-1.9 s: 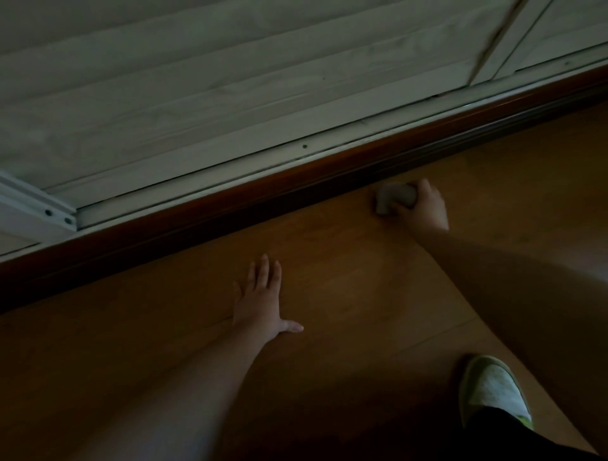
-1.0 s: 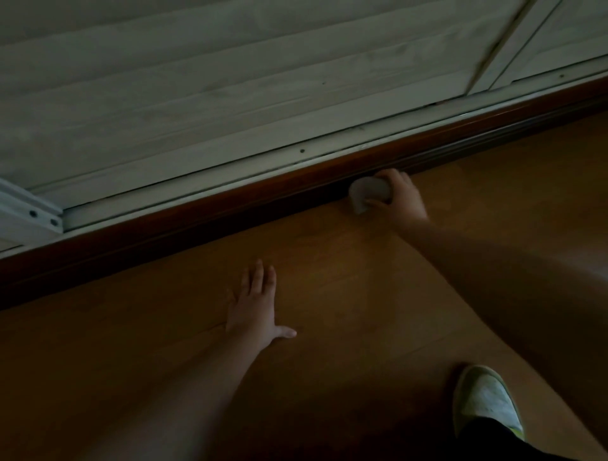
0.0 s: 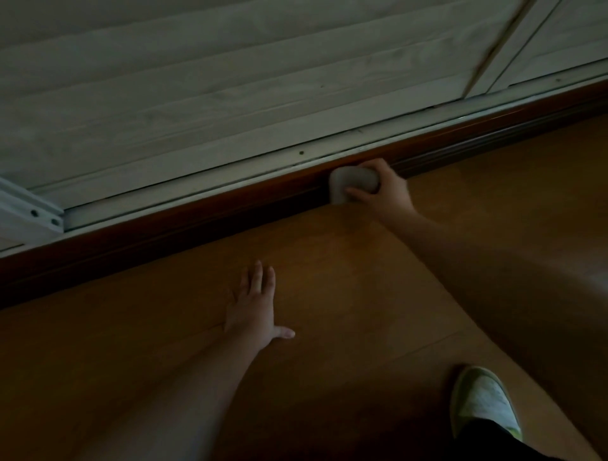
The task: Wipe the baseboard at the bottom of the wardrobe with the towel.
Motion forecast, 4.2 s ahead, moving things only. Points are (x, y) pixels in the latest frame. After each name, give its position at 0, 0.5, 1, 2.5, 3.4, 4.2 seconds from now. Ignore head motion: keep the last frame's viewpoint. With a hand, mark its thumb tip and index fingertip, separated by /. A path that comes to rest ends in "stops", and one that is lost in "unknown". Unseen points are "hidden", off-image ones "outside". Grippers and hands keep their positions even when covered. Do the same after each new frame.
folded gray towel: (351, 181) (446, 176) (489, 185) (381, 196) (410, 183) (489, 148)
left hand: (293, 332)/(269, 263) (291, 331)/(268, 264) (298, 325)/(274, 264) (363, 169)/(378, 143) stops
right hand: (350, 193)/(358, 170) (441, 185)/(459, 169) (480, 195)/(493, 171) (377, 204)/(388, 185) (406, 192)/(419, 179) (485, 155)/(499, 144)

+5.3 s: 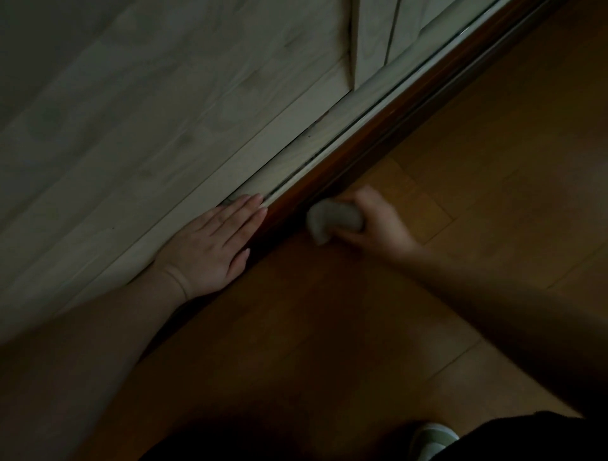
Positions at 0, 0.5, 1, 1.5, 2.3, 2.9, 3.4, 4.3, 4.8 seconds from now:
folded gray towel: (333, 217) (440, 157) (422, 179) (419, 178) (416, 179) (420, 178) (418, 180) (414, 180) (412, 183)
left hand: (249, 244)/(258, 202) (248, 244)/(257, 202) (249, 246)/(261, 204) (414, 139)/(429, 96) (443, 87)/(464, 39) (442, 87)/(466, 40) (441, 90)/(465, 41) (440, 87)/(464, 39) (433, 95)/(461, 44)
right hand: (336, 233)/(338, 201) (431, 170)/(454, 149) (414, 190)/(437, 166) (413, 190)/(435, 165) (414, 194)/(436, 165) (421, 188)/(438, 164) (419, 193)/(437, 162) (421, 206)/(443, 164) (422, 207)/(440, 166)

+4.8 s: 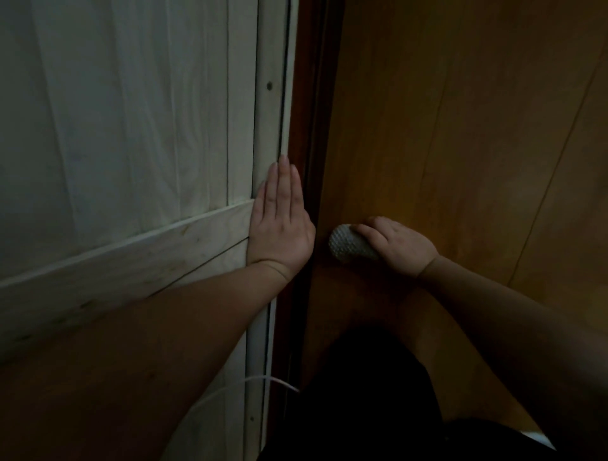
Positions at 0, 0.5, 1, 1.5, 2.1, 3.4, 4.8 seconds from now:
folded gray towel: (351, 243) (350, 242) (350, 241) (332, 249) (362, 30) (341, 125) (335, 146)
left hand: (303, 208)/(287, 164) (305, 211)/(287, 167) (309, 169)/(290, 118) (312, 105)/(292, 53) stops
right hand: (375, 247)/(359, 219) (375, 249)/(359, 218) (370, 255)/(358, 220) (347, 256)/(338, 229) (380, 23)/outside (336, 144)/(347, 106) (326, 161)/(330, 119)

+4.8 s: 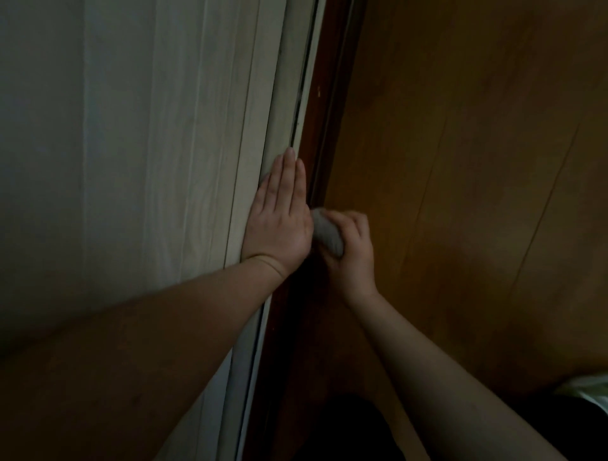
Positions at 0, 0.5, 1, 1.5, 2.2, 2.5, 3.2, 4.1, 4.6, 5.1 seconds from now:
folded gray towel: (326, 232) (348, 89) (362, 110) (371, 80) (402, 77) (460, 6) outside (367, 57) (366, 154) outside
left hand: (308, 203)/(294, 160) (305, 204)/(292, 160) (306, 205)/(293, 162) (303, 204)/(292, 165) (332, 49)/(312, 5) (328, 46)/outside outside outside outside outside
right hand: (317, 244)/(324, 209) (341, 104)/(355, 67) (361, 126)/(366, 82) (372, 97)/(377, 49) (400, 93)/(412, 50) (448, 23)/outside outside (361, 86)/(368, 40) (370, 170)/(360, 136) outside

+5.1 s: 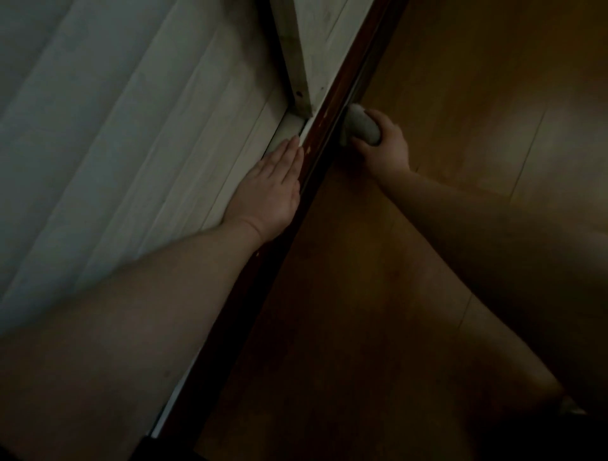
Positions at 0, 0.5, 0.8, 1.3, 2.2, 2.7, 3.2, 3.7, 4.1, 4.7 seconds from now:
folded gray towel: (359, 125) (326, 174) (294, 249) (288, 298) (325, 167) (272, 275) (276, 290) (369, 170) (388, 131) (389, 138)
left hand: (298, 179)/(298, 146) (297, 178)/(297, 145) (296, 180)/(296, 146) (296, 178)/(295, 146) (299, 178)/(298, 147) (299, 178)/(298, 145) (297, 179)/(295, 146) (299, 179)/(294, 151) (300, 177)/(292, 152) (317, 173)/(319, 142)
right hand: (355, 140)/(366, 113) (322, 195)/(328, 163) (289, 269)/(293, 233) (292, 315)/(284, 282) (326, 189)/(328, 153) (272, 300)/(271, 260) (292, 305)/(269, 275) (375, 187)/(357, 157) (387, 147)/(385, 116) (389, 151)/(387, 119)

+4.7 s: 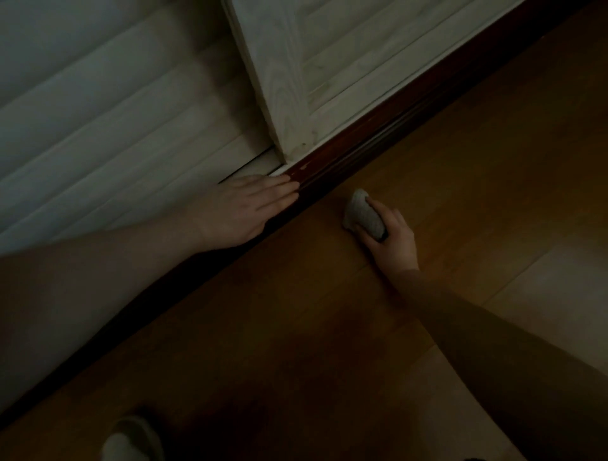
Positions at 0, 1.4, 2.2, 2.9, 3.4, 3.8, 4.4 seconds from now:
folded gray towel: (364, 216) (404, 141) (380, 182) (335, 187) (312, 223) (428, 99) (298, 219)
left hand: (266, 216)/(287, 189) (324, 175)/(345, 141) (320, 170)/(341, 137) (322, 171)/(343, 139) (319, 172)/(342, 140) (322, 166)/(342, 134) (325, 172)/(344, 139)
right hand: (358, 227)/(371, 197) (388, 156)/(414, 135) (367, 203)/(387, 173) (325, 209)/(341, 173) (307, 235)/(316, 207) (415, 119)/(443, 90) (293, 240)/(300, 203)

